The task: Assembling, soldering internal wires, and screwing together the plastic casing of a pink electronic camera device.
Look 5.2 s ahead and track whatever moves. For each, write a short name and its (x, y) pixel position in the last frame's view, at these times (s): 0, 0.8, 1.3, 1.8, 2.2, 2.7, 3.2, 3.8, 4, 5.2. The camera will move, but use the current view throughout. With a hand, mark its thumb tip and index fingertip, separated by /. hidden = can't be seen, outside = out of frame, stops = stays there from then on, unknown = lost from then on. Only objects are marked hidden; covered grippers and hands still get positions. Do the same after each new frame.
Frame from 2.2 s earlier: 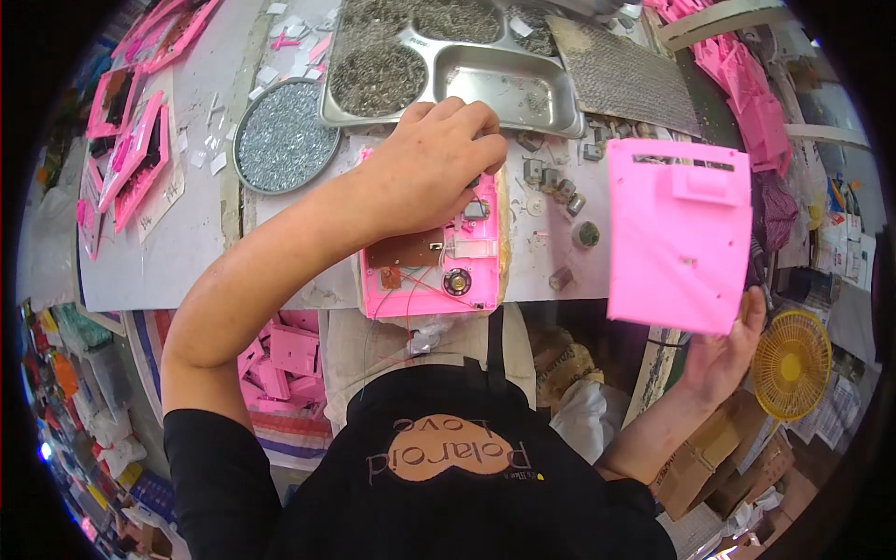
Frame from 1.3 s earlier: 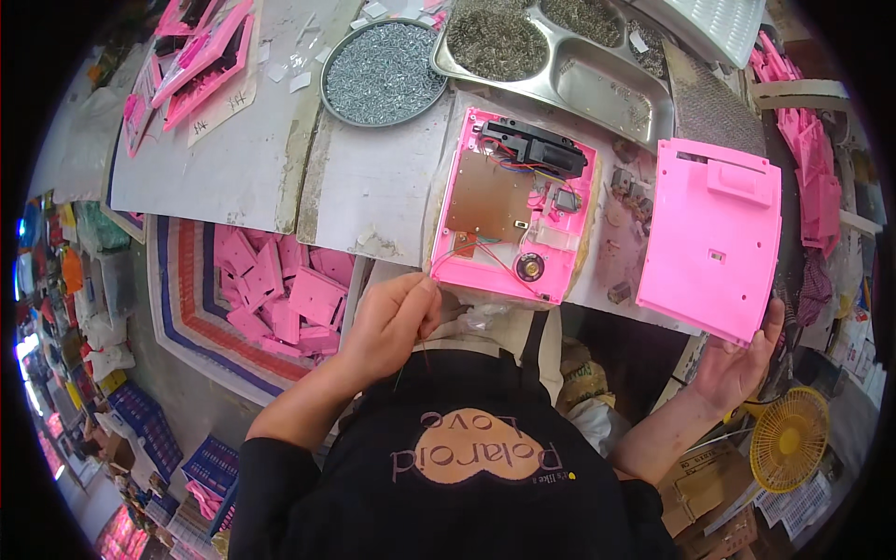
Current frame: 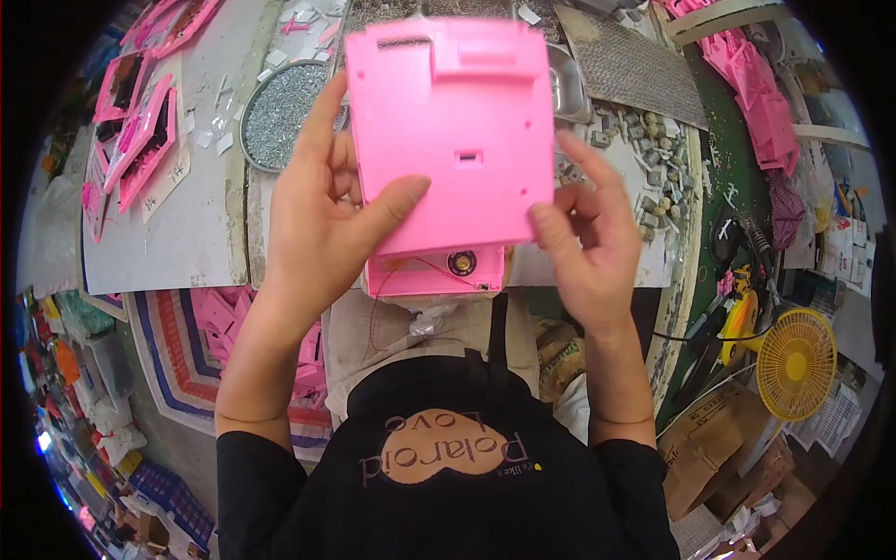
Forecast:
pink plastic back cover: (451, 136) (427, 212) (437, 213) (405, 207) (425, 201) (419, 203) (413, 206) (434, 201) (426, 221) (428, 218)
left hand: (416, 183)/(345, 83) (391, 240)/(353, 176) (386, 267)/(366, 209) (378, 240)/(357, 199) (371, 291)/(364, 294) (366, 287)/(360, 293) (353, 283)/(339, 275) (405, 280)/(416, 236) (390, 284)/(418, 237) (418, 276)/(454, 234)
right hand: (536, 208)/(555, 136) (471, 261)/(464, 207) (494, 266)/(463, 213) (401, 228)/(363, 180) (392, 279)/(353, 246) (395, 278)/(359, 244) (400, 276)/(348, 228) (411, 290)/(358, 228) (515, 208)/(518, 182) (502, 238)/(510, 213)

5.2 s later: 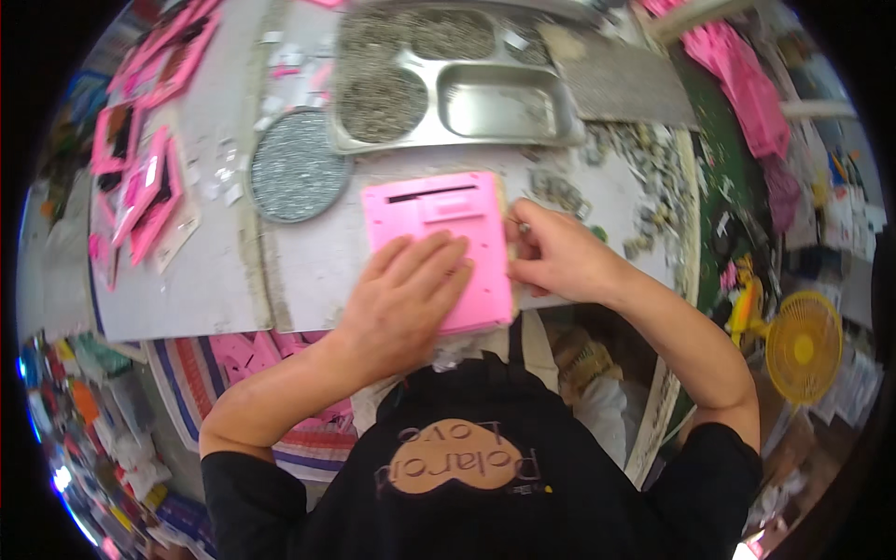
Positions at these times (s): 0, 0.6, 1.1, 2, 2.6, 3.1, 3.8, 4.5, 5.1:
gray electric screwdriver: outside outside outside outside outside hidden hidden (645, 68) (641, 213)
left hand: (435, 309)/(465, 269) (289, 201)/(280, 194) (278, 177)/(269, 194) (385, 225)/(363, 230) (292, 191)/(286, 190) (355, 236)/(350, 227) (480, 304)/(482, 294) (367, 257)/(364, 240) (448, 268)/(446, 253)
right hand: (510, 266)/(516, 241) (308, 148)/(313, 148) (464, 146)/(470, 140) (426, 157)/(429, 143) (296, 136)/(295, 133) (500, 248)/(499, 235) (522, 252)/(515, 231) (519, 134)/(497, 94) (489, 235)/(504, 199)

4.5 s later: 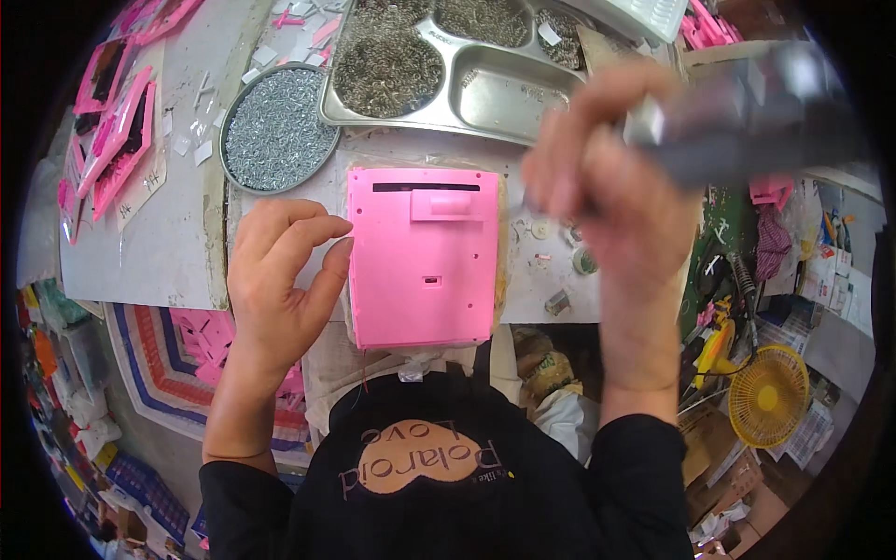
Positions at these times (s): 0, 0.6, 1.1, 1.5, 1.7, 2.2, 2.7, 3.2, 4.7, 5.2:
gray electric screwdriver: (742, 126) (684, 270) (751, 305) (749, 297) (750, 283) (772, 135) (731, 420) (707, 359) (667, 440) (678, 368)
left hand: (343, 247)/(343, 228) (434, 274)/(436, 258) (457, 268)/(469, 252) (444, 274)/(467, 247) (443, 276)/(466, 248) (277, 143)/(271, 137) (444, 311)/(441, 304) (380, 218)/(372, 191) (435, 307)/(419, 299) (435, 309)/(422, 299)
right hand: (580, 152)/(552, 92) (498, 256)/(527, 218) (651, 316)/(679, 246) (656, 302)/(675, 215) (671, 294)/(681, 193) (780, 165)/(729, 52) (613, 506)/(654, 386) (595, 431)/(616, 310) (521, 420)/(563, 406) (508, 344)/(548, 327)

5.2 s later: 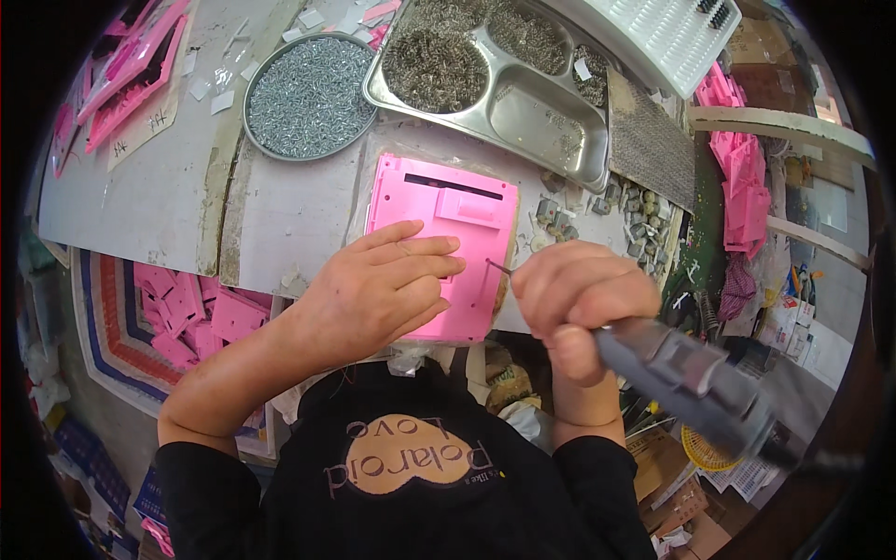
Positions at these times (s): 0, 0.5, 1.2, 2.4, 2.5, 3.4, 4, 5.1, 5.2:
pink plastic back cover: (440, 249) (442, 245) (437, 243) (438, 236) (436, 238) (417, 243) (413, 250) (390, 253) (390, 253)
gray electric screwdriver: (669, 371) (680, 359) (632, 387) (739, 312) (726, 317) (574, 106) (573, 201) (503, 404) (497, 412)
left hand: (435, 305)/(426, 293) (433, 304)/(418, 297) (432, 306)/(424, 294) (435, 291)/(425, 274) (430, 288)/(416, 270) (410, 282)/(381, 289) (405, 282)/(392, 282) (317, 103)/(311, 102) (318, 98)/(311, 99)
right hand: (535, 339)/(568, 328) (545, 360)/(550, 318) (492, 380)/(506, 330) (664, 397)/(665, 294) (634, 411)/(629, 315) (408, 108)/(437, 84) (356, 202)/(403, 171) (329, 350)/(347, 334) (330, 347)/(346, 338)

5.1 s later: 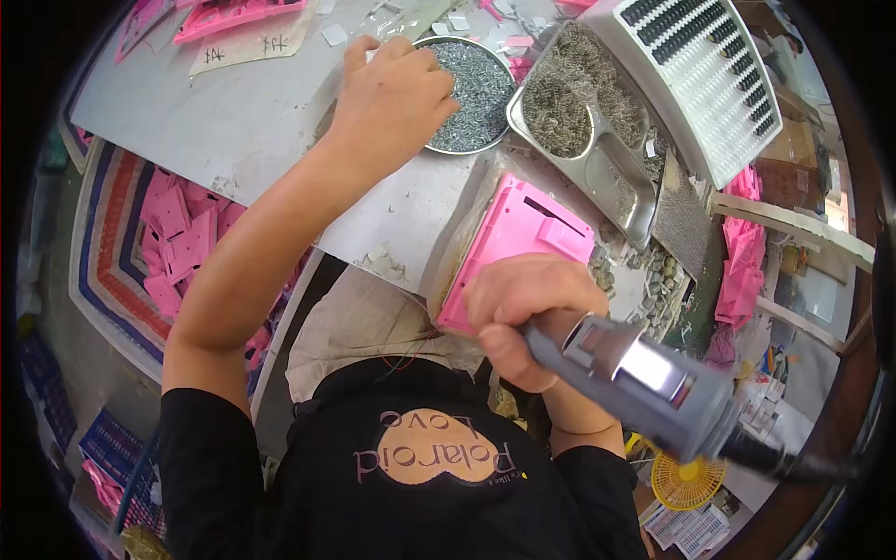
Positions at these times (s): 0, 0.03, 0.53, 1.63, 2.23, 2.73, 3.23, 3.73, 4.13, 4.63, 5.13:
pink plastic back cover: (521, 252) (521, 252) (521, 252) (532, 267) (539, 273) (549, 283) (157, 263) hidden hidden hidden hidden
gray electric screwdriver: (630, 378) (620, 385) (731, 404) (622, 431) (712, 346) (722, 400) (758, 372) (773, 314) (777, 233) stops
pink camera housing with brown circuit board: hidden hidden hidden hidden outside outside outside outside outside (569, 287) (530, 265)
left hand: (445, 100)/(437, 97) (446, 97)/(438, 94) (462, 294)/(474, 284) (447, 298)/(485, 288) (498, 300)/(536, 281) (530, 256)/(558, 227) (157, 295)/(157, 300) outside outside (496, 353)/(523, 340) (447, 331)/(456, 318)
right hand: (472, 327)/(504, 315) (468, 325)/(499, 318) (668, 439)/(669, 365) (461, 380)/(488, 365) (649, 297)/(658, 281) (653, 364)/(663, 338) (741, 349)/(743, 319) (731, 316)/(744, 249) (647, 279)/(646, 244) (583, 272)/(563, 244) (550, 264)/(570, 261)

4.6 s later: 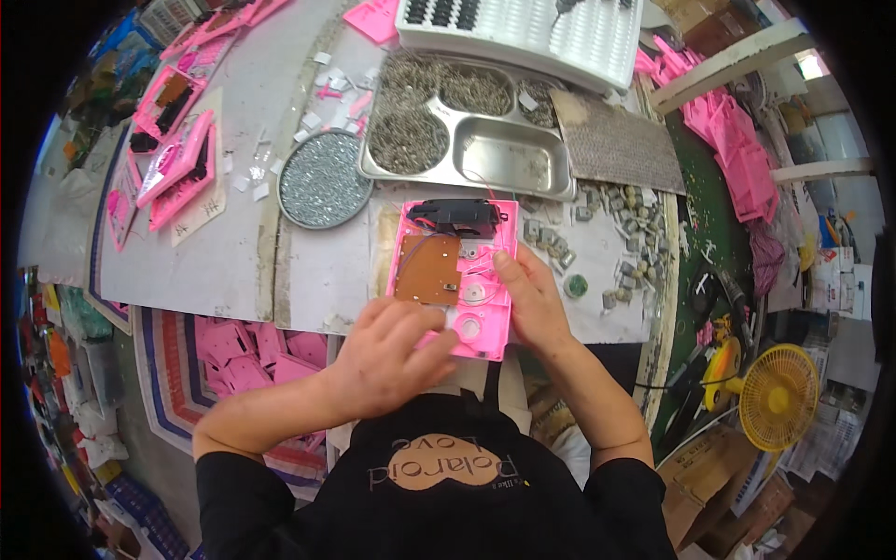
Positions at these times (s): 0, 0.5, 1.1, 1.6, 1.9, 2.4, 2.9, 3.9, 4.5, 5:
left hand: (443, 362)/(451, 341) (416, 358)/(415, 344) (445, 302)/(449, 262) (449, 298)/(450, 261) (453, 296)/(447, 249) (455, 304)/(450, 260) (450, 303)/(457, 274) (398, 380)/(388, 379) (392, 368)/(393, 355) (393, 375)/(395, 364)
right hand: (495, 255)/(475, 240) (480, 263)/(503, 250) (485, 270)/(501, 258) (491, 267)/(489, 263) (485, 266)/(486, 264) (484, 278)/(487, 273) (493, 216)/(507, 217) (414, 366)/(407, 336) (509, 279)/(511, 264) outside

